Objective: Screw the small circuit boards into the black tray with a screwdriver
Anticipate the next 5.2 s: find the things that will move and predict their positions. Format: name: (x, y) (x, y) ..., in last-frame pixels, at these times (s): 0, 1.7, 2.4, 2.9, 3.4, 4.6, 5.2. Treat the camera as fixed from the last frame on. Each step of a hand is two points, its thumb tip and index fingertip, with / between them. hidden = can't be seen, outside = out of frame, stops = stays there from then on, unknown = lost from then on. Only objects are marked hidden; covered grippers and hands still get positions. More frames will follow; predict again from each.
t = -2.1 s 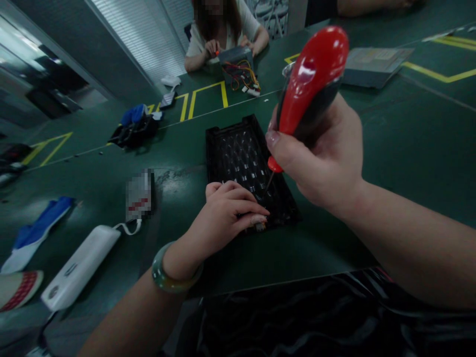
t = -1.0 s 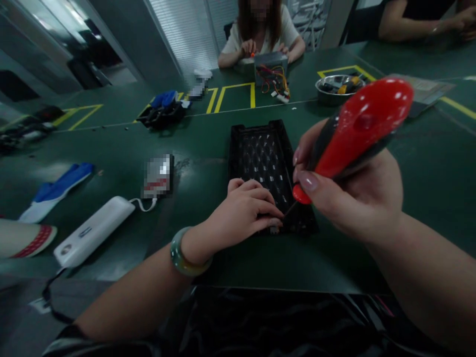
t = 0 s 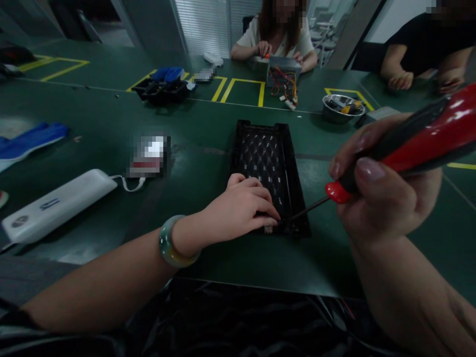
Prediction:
red and black screwdriver: (394, 151) hidden (338, 146) (337, 147) (370, 140) (273, 172) (271, 175)
small green and tan circuit board: (266, 228) (263, 227) (264, 227) (264, 227) (263, 228) (253, 226) (253, 226)
left hand: (276, 222)/(278, 221) (276, 222)/(275, 221) (276, 222)/(277, 220) (276, 222)/(274, 220) (277, 222)/(276, 220) (251, 163)/(257, 160) (241, 161)/(243, 149)

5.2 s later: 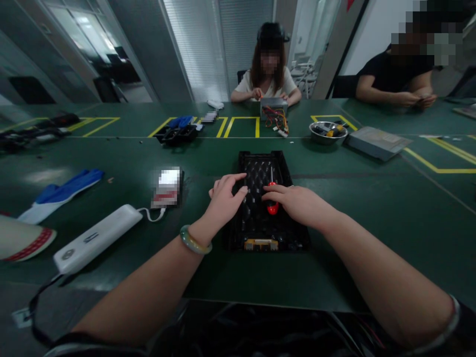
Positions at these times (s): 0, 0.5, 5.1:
red and black screwdriver: (272, 196) (273, 196) (403, 197)
black plastic tray: (266, 199) (263, 201) (391, 205)
small green and tan circuit board: (261, 244) (261, 244) (391, 219)
right hand: (282, 201)/(263, 199) (285, 190)/(285, 174) (423, 194)/(424, 198)

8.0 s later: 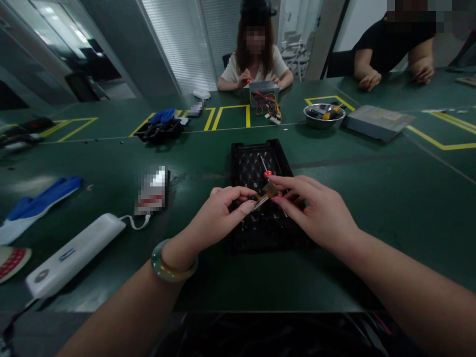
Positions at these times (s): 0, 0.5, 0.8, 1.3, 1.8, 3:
small green and tan circuit board: (263, 199) (263, 212) (258, 237) (259, 245) stops
left hand: (252, 204)/(255, 197) (254, 203)/(261, 201) (236, 181)/(245, 181) (237, 182)/(246, 182) (239, 184)/(247, 182) (243, 190)/(247, 183)
right hand: (278, 200)/(269, 181) (279, 208)/(276, 203) (275, 230)/(276, 228) (277, 242)/(277, 239) (271, 242)/(260, 237) (268, 235)/(255, 238)

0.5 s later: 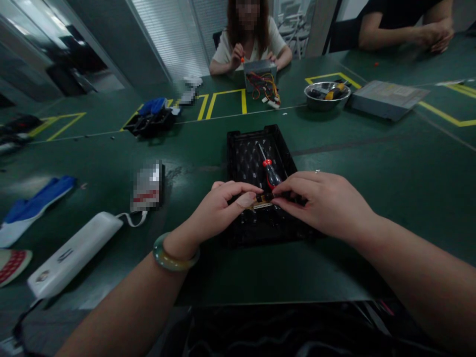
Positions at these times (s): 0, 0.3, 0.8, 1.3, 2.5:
small green and tan circuit board: (263, 203) (258, 231) (259, 238) stops
left hand: (252, 195)/(260, 191) (232, 171)/(242, 171) (234, 173)/(244, 172) (236, 174)/(244, 172) (240, 181)/(245, 173)
right hand: (280, 198)/(276, 194) (276, 222)/(277, 219) (279, 233)/(278, 231) (272, 235)/(261, 230) (269, 227)/(255, 230)

